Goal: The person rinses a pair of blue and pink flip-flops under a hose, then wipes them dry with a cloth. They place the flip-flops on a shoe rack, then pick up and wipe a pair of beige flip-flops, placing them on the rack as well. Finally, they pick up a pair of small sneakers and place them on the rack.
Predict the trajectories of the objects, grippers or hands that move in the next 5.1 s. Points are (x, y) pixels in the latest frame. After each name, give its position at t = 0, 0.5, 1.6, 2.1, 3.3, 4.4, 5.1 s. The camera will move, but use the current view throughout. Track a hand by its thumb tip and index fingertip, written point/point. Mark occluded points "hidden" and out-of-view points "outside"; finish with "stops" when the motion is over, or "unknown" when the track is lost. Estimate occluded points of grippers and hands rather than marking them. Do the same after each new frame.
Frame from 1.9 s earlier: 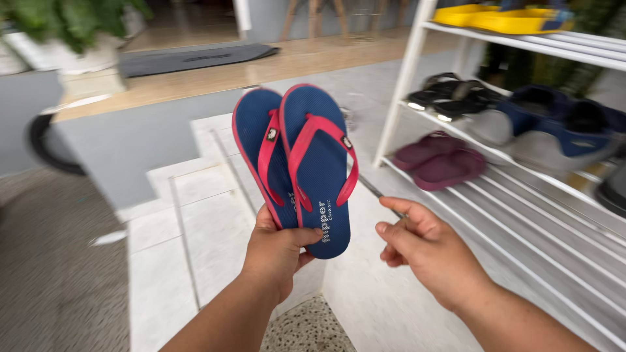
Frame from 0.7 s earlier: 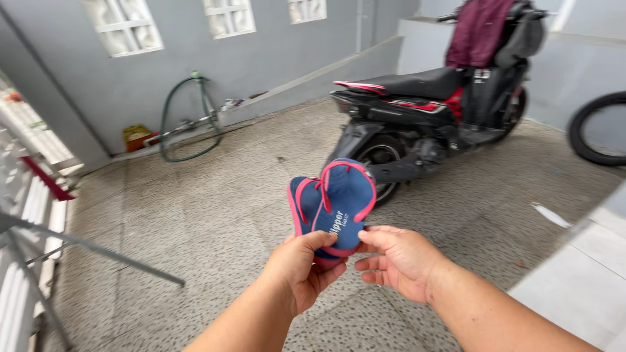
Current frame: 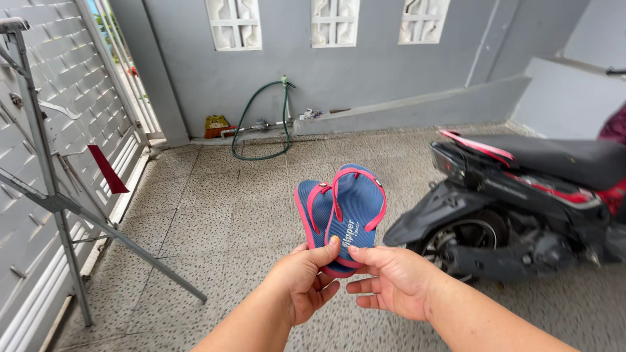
blue and pink flip-flop: (314, 215) (309, 158) (318, 126) (319, 108) (302, 96) (303, 89) (293, 94)
blue and pink flip-flop: (356, 213) (339, 149) (343, 118) (333, 99) (315, 93) (308, 84) (295, 89)
left hand: (335, 240)/(333, 245) (338, 175)/(336, 180) (328, 138)/(327, 133) (334, 108)/(327, 114) (312, 94)/(312, 100) (309, 84)/(311, 89) (299, 90)/(300, 94)
right hand: (353, 248)/(343, 260) (348, 181)/(343, 182) (348, 131)/(345, 135) (345, 106)/(342, 114) (333, 89)/(334, 97) (320, 84)/(317, 90) (306, 84)/(304, 86)

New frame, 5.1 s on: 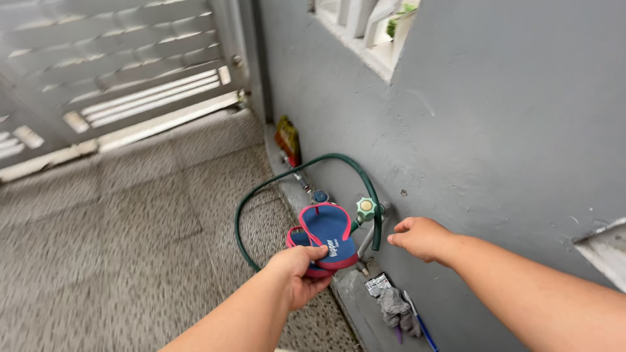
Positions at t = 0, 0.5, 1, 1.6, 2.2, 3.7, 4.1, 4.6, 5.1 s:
blue and pink flip-flop: (301, 242) (289, 258) (311, 269) (305, 265) (299, 256) (283, 239) (276, 240) (256, 246) (268, 237)
blue and pink flip-flop: (329, 236) (315, 247) (339, 258) (330, 257) (325, 246) (311, 229) (303, 228) (284, 237) (299, 241)
green garden hose: (277, 177) (277, 177) (277, 177) (272, 160) (274, 178) (265, 189) (271, 190) (284, 188) (281, 191)
pale green tap knob: (366, 206) (366, 206) (362, 181) (352, 194) stops
left hand: (324, 248)/(326, 253) (312, 261)/(315, 266) (339, 269)/(342, 274) (329, 267)/(331, 271) (325, 260)/(325, 264) (312, 247)/(299, 239) (301, 249)/(260, 250) (282, 261)/(251, 249) (285, 267)/(255, 243)
right hand: (392, 239)/(399, 232) (379, 219)/(382, 191) (363, 194)/(366, 171) (388, 217)/(375, 214) (357, 203)/(350, 179) (331, 236)/(334, 209) (316, 254)/(314, 242) (300, 236)/(298, 222) (287, 222)/(279, 204)

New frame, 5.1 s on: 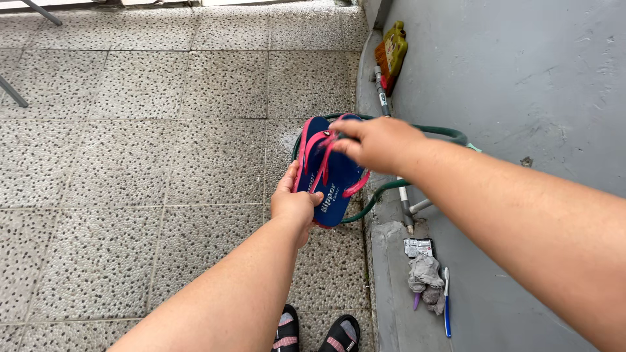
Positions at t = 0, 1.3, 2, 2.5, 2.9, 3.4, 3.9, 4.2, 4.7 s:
blue and pink flip-flop: (310, 161) (308, 161) (317, 157) (337, 189) (339, 192) (348, 199) (348, 200) (347, 195) (338, 167)
blue and pink flip-flop: (341, 176) (330, 147) (342, 146) (362, 179) (367, 186) (373, 189) (376, 191) (375, 187) (375, 170)
green garden hose: (337, 116) (351, 116) (321, 113) (323, 107) (330, 103) (324, 100) (328, 102) stops
pale green tap knob: (442, 132) (442, 132) (442, 132) (442, 132) (442, 132) (442, 132) (435, 137) (437, 139) (449, 155)
left hand: (320, 197)/(295, 164) (318, 161)/(327, 165) (333, 164)/(327, 161) (358, 191)/(361, 192) (361, 199)/(357, 197) (370, 201)/(374, 204) (372, 202)/(376, 205) (373, 198)/(375, 203) (367, 188)/(355, 185)
right hand: (336, 151)/(332, 129) (367, 151)/(359, 129) (380, 160)/(370, 136) (395, 188)/(397, 168) (396, 199)/(391, 177) (422, 183)/(402, 172) (429, 151)/(435, 129) (423, 153)/(445, 130) (376, 182)/(384, 190)

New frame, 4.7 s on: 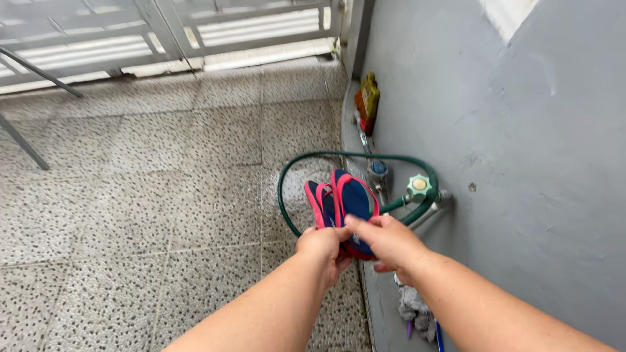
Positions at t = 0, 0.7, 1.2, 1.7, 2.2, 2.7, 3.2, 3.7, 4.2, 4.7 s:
blue and pink flip-flop: (322, 208) (253, 205) (152, 269) outside outside outside outside outside outside outside
blue and pink flip-flop: (355, 210) (358, 195) (255, 251) outside outside outside outside outside outside outside
left hand: (348, 228)/(339, 224) (277, 232)/(254, 218) (170, 307)/(148, 264) outside outside outside outside outside outside outside
right hand: (354, 222)/(365, 229) (357, 216)/(363, 229) (265, 273)/(276, 300) outside outside outside outside outside outside outside

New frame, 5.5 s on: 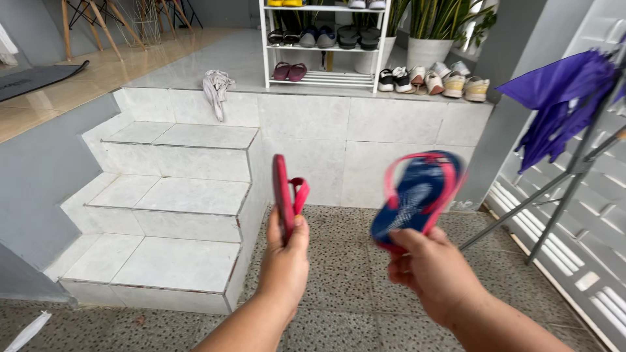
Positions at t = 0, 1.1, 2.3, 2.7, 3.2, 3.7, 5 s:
blue and pink flip-flop: (288, 198) (289, 138) (225, 94) (225, 78) (224, 79) (211, 77) (217, 42)
blue and pink flip-flop: (419, 200) (327, 110) (250, 85) (247, 76) stops
light grey cloth: (216, 91) (216, 91) (216, 91) (216, 91) (216, 91) (225, 67) (229, 47)
left hand: (302, 215)/(287, 199) (285, 129)/(299, 137) (225, 92)/(232, 97) (228, 78)/(223, 80) (229, 79)/(222, 82) (216, 73)/(206, 80) (206, 50)/(226, 52)
right hand: (396, 226)/(396, 233) (333, 107)/(338, 118) (255, 89)/(256, 94) (248, 82)/(251, 88) (232, 89)/(232, 84) (219, 71)/(217, 78) (225, 49)/(225, 53)

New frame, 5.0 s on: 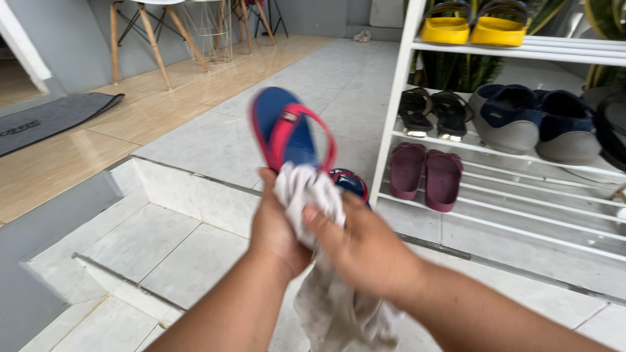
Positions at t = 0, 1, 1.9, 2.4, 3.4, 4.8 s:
blue and pink flip-flop: (291, 152) (492, 139) (484, 140) (494, 136) (448, 192) (297, 193)
light grey cloth: (333, 269) (477, 225) (471, 204) (541, 221) (493, 265) (350, 236)
left hand: (260, 176)/(312, 175) (470, 273)/(435, 252) (475, 191)/(434, 178) (446, 168)/(423, 150) (413, 162)/(461, 176) (282, 183)/(290, 197)
right hand: (313, 209)/(311, 197) (508, 156)/(493, 152) (518, 187)/(501, 156) (557, 149)/(511, 154) (503, 237)/(469, 222) (339, 231)/(351, 200)

